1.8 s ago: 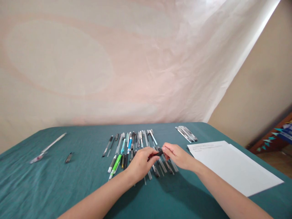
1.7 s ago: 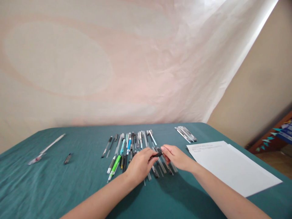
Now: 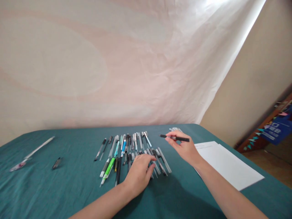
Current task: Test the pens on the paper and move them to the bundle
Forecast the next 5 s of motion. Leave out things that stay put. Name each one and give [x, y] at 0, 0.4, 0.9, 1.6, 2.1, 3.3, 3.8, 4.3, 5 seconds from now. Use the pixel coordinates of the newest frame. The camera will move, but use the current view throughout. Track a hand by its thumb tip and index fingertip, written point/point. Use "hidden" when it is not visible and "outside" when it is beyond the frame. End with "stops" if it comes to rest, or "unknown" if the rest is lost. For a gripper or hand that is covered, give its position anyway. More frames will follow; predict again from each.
black pen: [175, 138] [202, 142] [212, 148] [211, 147] [211, 147] [211, 147] [211, 147] [213, 146] [168, 152]
left hand: [156, 165]/[158, 162] [160, 177]/[164, 171] [160, 177]/[165, 170] [160, 178]/[164, 171] [160, 178]/[164, 170] [160, 178]/[164, 170] [160, 178]/[164, 170] [159, 178]/[164, 170] [163, 182]/[164, 162]
right hand: [169, 139]/[167, 137] [196, 141]/[193, 140] [200, 146]/[197, 145] [199, 147]/[201, 151] [200, 147]/[201, 152] [200, 147]/[201, 152] [200, 147]/[201, 152] [201, 147]/[202, 151] [161, 143]/[158, 140]

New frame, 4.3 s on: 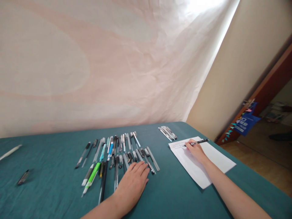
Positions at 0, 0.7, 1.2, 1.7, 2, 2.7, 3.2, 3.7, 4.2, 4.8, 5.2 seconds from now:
black pen: [197, 142] [155, 152] [145, 159] [146, 160] [142, 156] [153, 136] [161, 133] stops
translucent gray pen: [153, 159] [153, 159] [153, 159] [153, 159] [153, 159] [153, 159] [153, 159] [153, 159] [156, 155] [157, 153] [152, 158]
left hand: [147, 179]/[152, 170] [151, 183]/[151, 163] [152, 188]/[155, 173] [151, 186]/[155, 175] [150, 184]/[152, 167] [145, 178]/[149, 161] [144, 178]/[151, 166] [144, 179]/[152, 168] [144, 179]/[151, 171] [146, 179]/[154, 175] [148, 167]/[146, 158]
right hand: [186, 143]/[188, 148] [148, 143]/[146, 140] [139, 153]/[140, 152] [140, 152]/[140, 151] [143, 151]/[137, 142] [153, 138]/[155, 140] [161, 134]/[163, 134] [153, 155]/[153, 150] [158, 159]/[155, 153] [159, 157]/[158, 158] [148, 159]/[150, 163]

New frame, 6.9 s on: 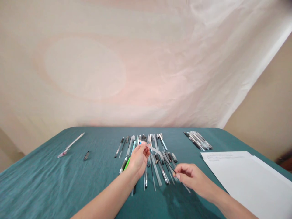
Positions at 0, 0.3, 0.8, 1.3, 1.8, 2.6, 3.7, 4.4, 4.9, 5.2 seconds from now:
translucent gray pen: [150, 147] [152, 148] [160, 145] [155, 144] [159, 148] [159, 150] [161, 151] stops
left hand: [145, 143]/[147, 144] [147, 144]/[149, 146] [158, 144]/[159, 145] [152, 145]/[152, 144] [155, 147]/[155, 147] [156, 149]/[156, 149] [158, 150]/[158, 150] stops
right hand: [175, 174]/[177, 179] [176, 174]/[178, 180] [173, 145]/[172, 147] [179, 159]/[176, 161] [179, 162]/[176, 163] [179, 158]/[175, 157] [178, 159]/[176, 156] [179, 157]/[176, 163] stops

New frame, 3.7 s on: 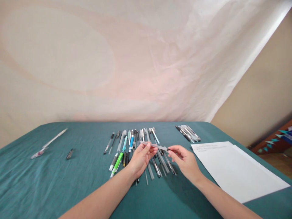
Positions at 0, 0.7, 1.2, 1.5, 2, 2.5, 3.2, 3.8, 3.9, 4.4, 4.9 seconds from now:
translucent gray pen: [154, 145] [155, 146] [154, 146] [154, 146] [155, 146] [154, 146] [156, 146] [155, 146] [155, 146] [156, 145] [168, 153]
left hand: [151, 145]/[150, 145] [152, 145]/[152, 145] [152, 145]/[151, 145] [152, 145]/[152, 145] [152, 145]/[152, 145] [152, 145]/[151, 145] [153, 144]/[152, 144] [152, 144]/[152, 144] [152, 144]/[152, 144] [152, 144]/[152, 143] [161, 150]/[161, 148]
right hand: [171, 153]/[169, 150] [171, 151]/[168, 157] [171, 151]/[169, 158] [170, 152]/[170, 156] [171, 151]/[170, 159] [169, 153]/[169, 154] [171, 150]/[170, 155] [170, 153]/[169, 156] [170, 153]/[169, 157] [171, 150]/[172, 161] [168, 158]/[162, 148]

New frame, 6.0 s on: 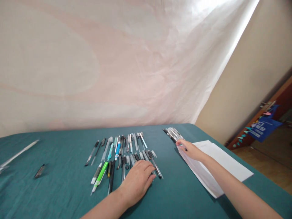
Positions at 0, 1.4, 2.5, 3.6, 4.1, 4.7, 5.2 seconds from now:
translucent gray pen: [182, 147] [190, 151] [191, 150] [190, 151] [190, 151] [186, 160] [175, 174]
white paper sheets: [214, 165] [199, 175] stops
left hand: [155, 176]/[159, 171] [181, 196]/[177, 181] [180, 196]/[177, 181] unknown
right hand: [181, 147]/[177, 145] [180, 148]/[178, 148] [181, 151]/[182, 155] [181, 151]/[182, 156] [181, 151]/[182, 155] [178, 153]/[175, 152] [168, 164]/[166, 162]

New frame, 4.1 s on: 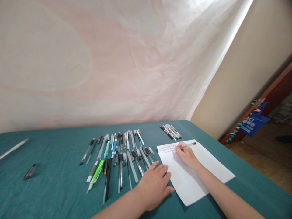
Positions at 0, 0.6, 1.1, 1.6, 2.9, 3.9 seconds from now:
translucent gray pen: [186, 147] [182, 156] [172, 169] [171, 167] [157, 144] [144, 148]
left hand: [176, 190]/[174, 175] [175, 188]/[177, 172] [181, 199]/[181, 181] [178, 194]/[176, 187] [152, 151]/[155, 152] [136, 135]/[138, 136]
right hand: [177, 147]/[178, 151] [175, 149]/[171, 148] [165, 160]/[163, 158] [166, 160]/[162, 158] [153, 149]/[154, 150] [149, 152]/[145, 148]

